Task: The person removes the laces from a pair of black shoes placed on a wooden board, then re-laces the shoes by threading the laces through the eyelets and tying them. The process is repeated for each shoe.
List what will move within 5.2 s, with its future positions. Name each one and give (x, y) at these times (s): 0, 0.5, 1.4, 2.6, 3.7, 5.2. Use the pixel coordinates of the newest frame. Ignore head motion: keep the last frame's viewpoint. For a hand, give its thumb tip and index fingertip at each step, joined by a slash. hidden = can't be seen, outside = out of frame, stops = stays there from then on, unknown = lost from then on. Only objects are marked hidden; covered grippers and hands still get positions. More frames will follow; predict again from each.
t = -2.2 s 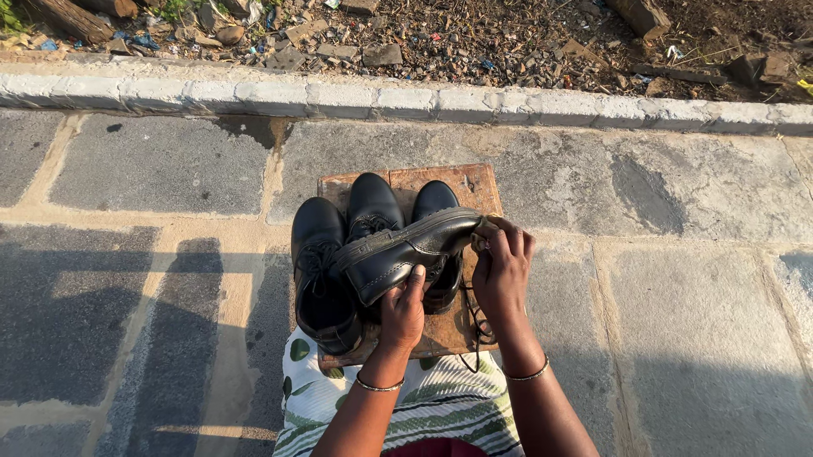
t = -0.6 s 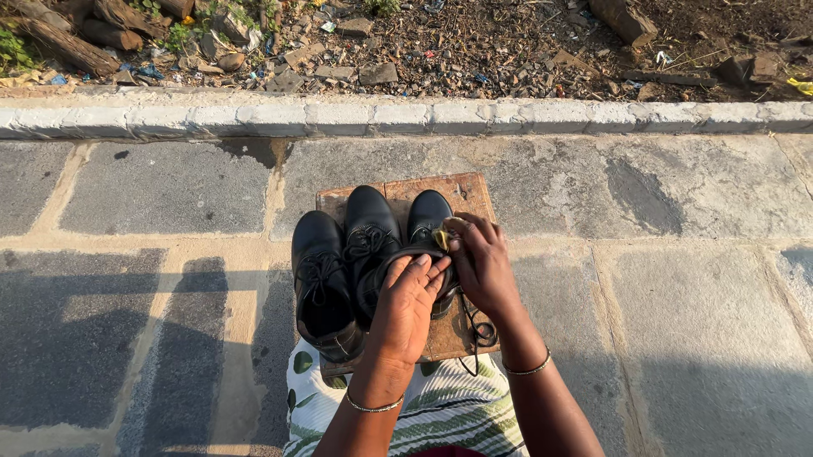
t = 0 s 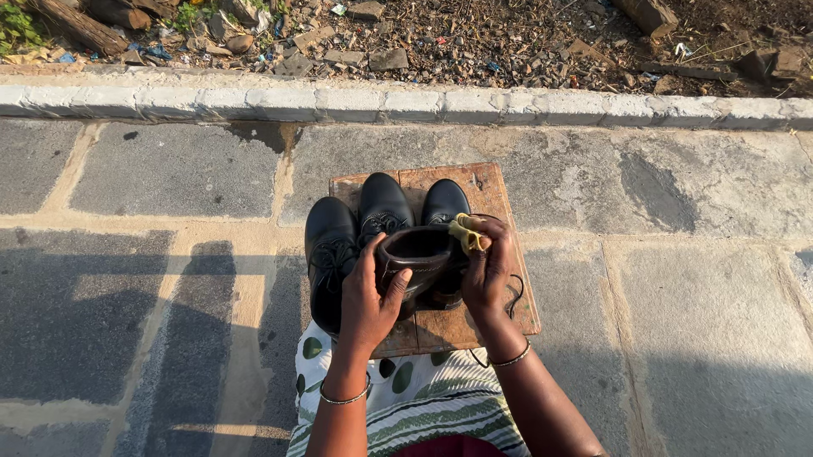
black leather shoe: (417, 256) (435, 245) (434, 243) (440, 241) (447, 236) (403, 255)
yellow polishing cloth: (469, 234) (421, 253) (367, 273) (481, 242) (495, 239) (450, 252)
left hand: (410, 268)/(385, 232) (393, 272)/(374, 239) (334, 262)/(374, 235) (423, 280)/(393, 238) (427, 271)/(395, 231) (400, 260)/(377, 243)
right hand: (480, 234)/(473, 222) (420, 278)/(414, 258) (382, 292)/(370, 270) (474, 263)/(479, 235) (498, 262)/(497, 242) (479, 253)/(474, 219)

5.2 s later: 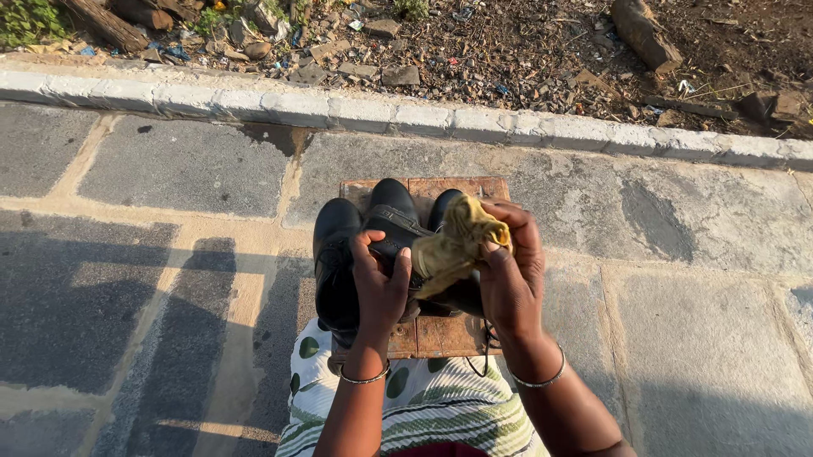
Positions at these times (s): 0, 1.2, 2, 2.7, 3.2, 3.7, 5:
black leather shoe: (409, 248) (431, 261) (438, 247) (413, 239) (420, 244) (438, 241) (427, 245)
yellow polishing cloth: (460, 244) (486, 316) (492, 288) (466, 227) (464, 214) (374, 239) (486, 230)
left hand: (406, 253)/(385, 234) (403, 260)/(347, 231) (440, 273)/(413, 229) (435, 259)/(431, 238) (416, 263)/(375, 215) (399, 260)/(372, 224) (410, 258)/(371, 218)
right hand: (489, 247)/(486, 213) (487, 354)/(462, 316) (500, 325)/(479, 296) (473, 248)/(470, 211) (474, 233)/(464, 206) (381, 278)/(361, 259) (496, 228)/(485, 214)

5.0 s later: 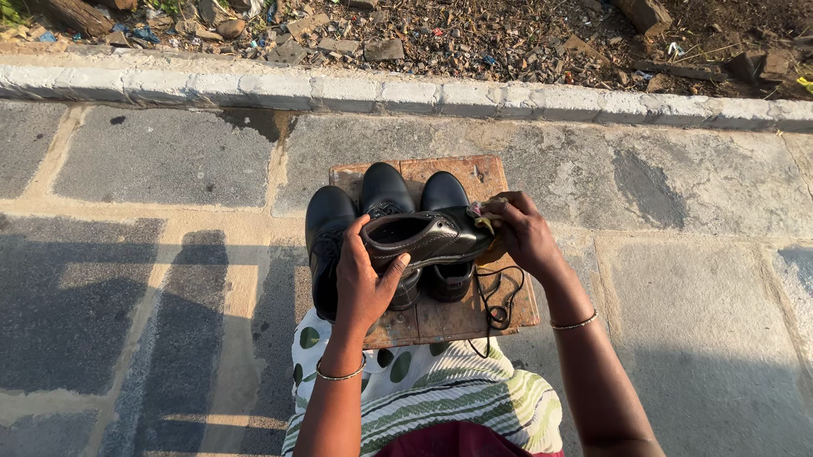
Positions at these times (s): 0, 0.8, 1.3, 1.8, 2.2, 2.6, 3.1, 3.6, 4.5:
black leather shoe: (426, 240) (410, 239) (429, 227) (417, 237) (429, 233) (419, 233) (432, 225) (417, 239) (428, 239)
yellow polishing cloth: (484, 221) (446, 208) (369, 252) (492, 206) (391, 261) (449, 239) (393, 243) (439, 223) (446, 206)
left hand: (408, 254)/(367, 215) (388, 245)/(368, 215) (354, 234)/(369, 216) (360, 235)/(373, 228) (362, 239)/(376, 218) (359, 240)/(374, 220) (371, 246)/(378, 219) (414, 278)/(362, 215) (411, 275)/(348, 212)
right hand: (494, 219)/(482, 205) (458, 228)/(459, 213) (371, 289)/(374, 269) (504, 225)/(494, 208) (404, 293)/(388, 276) (468, 258)/(461, 243) (411, 277)/(398, 259) (486, 228)/(476, 205) (449, 197)/(433, 197)

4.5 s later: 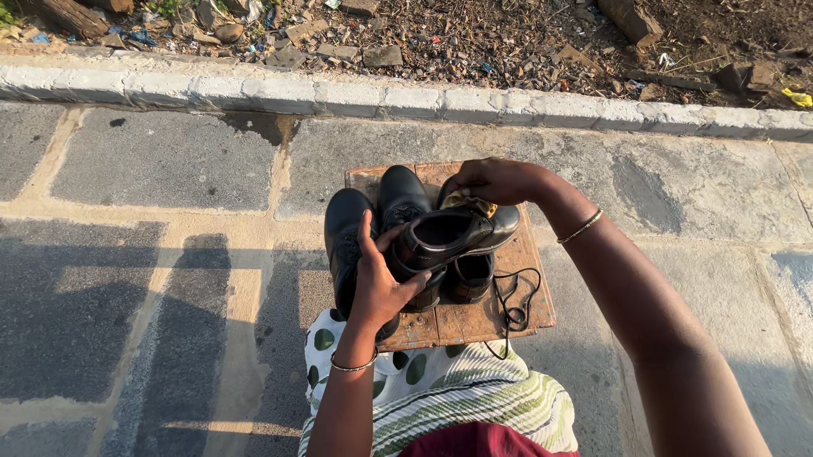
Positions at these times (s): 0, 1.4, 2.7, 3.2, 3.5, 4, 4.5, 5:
black leather shoe: (447, 237) (465, 221) (463, 227) (463, 227) (454, 231) (451, 233) stops
yellow polishing cloth: (471, 203) (529, 225) stops
black shoelace: (514, 305) (534, 292) (523, 235) (599, 281) (590, 248) (470, 190) (458, 181) (452, 186)
left hand: (429, 273)/(367, 210) (483, 266)/(451, 231) (270, 224)/(281, 242) (432, 234)/(417, 211) (443, 210)/(441, 194) (431, 194)/(433, 176) (431, 193)/(430, 174) (430, 197)/(427, 181)
right hand: (463, 196)/(447, 196) (519, 265)/(524, 259) (674, 256)/(656, 260) (711, 242)/(720, 259) (534, 201)/(540, 201) (462, 199)/(458, 194) (447, 200)/(451, 186) (460, 206)/(465, 193)

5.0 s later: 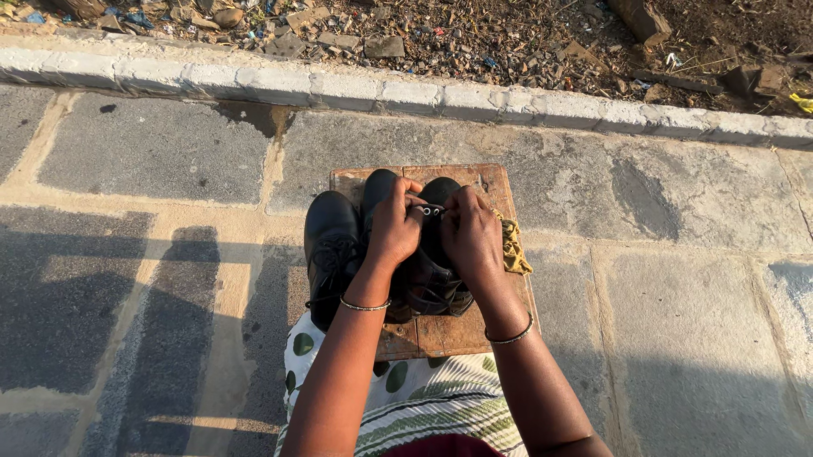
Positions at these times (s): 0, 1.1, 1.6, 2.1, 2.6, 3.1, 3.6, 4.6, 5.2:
black shoelace: (432, 207) (434, 209) (434, 198) (451, 213) (468, 202) (453, 198) (431, 198) (453, 199) (441, 207)
left hand: (419, 205)/(416, 189) (426, 212)/(432, 205) (427, 207)/(430, 203) (390, 182)/(386, 173) (338, 135)/(336, 129) (112, 34)/(111, 4) (32, 165)/(34, 158) (269, 145)/(271, 141) (375, 190)/(380, 162)
right hand: (448, 217)/(454, 204) (448, 213)/(454, 200) (449, 212)/(450, 190) (472, 227)/(474, 202) (611, 209)/(589, 218) (717, 153)/(693, 178) (721, 168)/(698, 172) (659, 157)/(664, 158) (466, 257)/(465, 237)

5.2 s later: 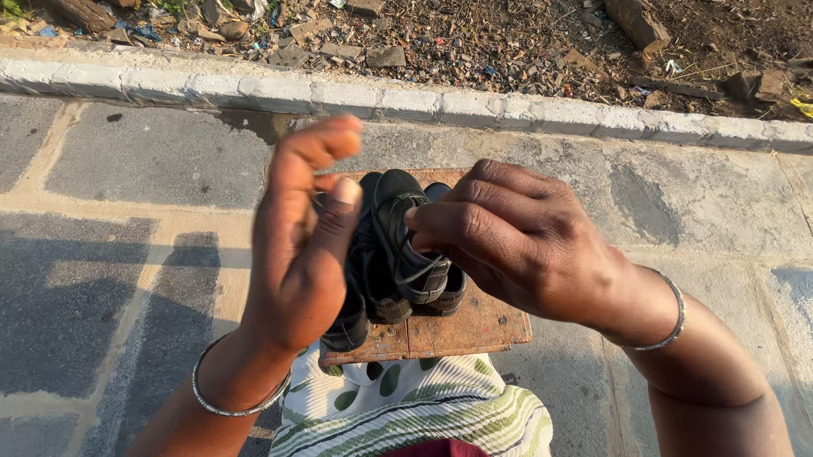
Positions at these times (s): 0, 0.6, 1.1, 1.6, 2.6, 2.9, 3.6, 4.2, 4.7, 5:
black shoelace: (404, 199) (426, 159) (418, 199) (420, 197) (442, 185) (449, 188) (440, 192) stops
left hand: (342, 184)/(347, 158) (417, 160)/(415, 166) (411, 206)/(403, 208) (414, 200)/(404, 203) (376, 199)/(376, 190) (376, 221)/(373, 209) (251, 158)/(255, 162) (148, 166)/(152, 171) (113, 162)/(114, 144) (283, 177)/(278, 171)
right hand: (430, 248)/(424, 227) (418, 217)/(426, 196) (426, 199)/(421, 202) (429, 196)/(419, 201) (537, 162)/(538, 165) (697, 180)/(686, 179) (743, 204)/(728, 207) outside/(801, 204) outside/(806, 187) (709, 188)/(717, 188)

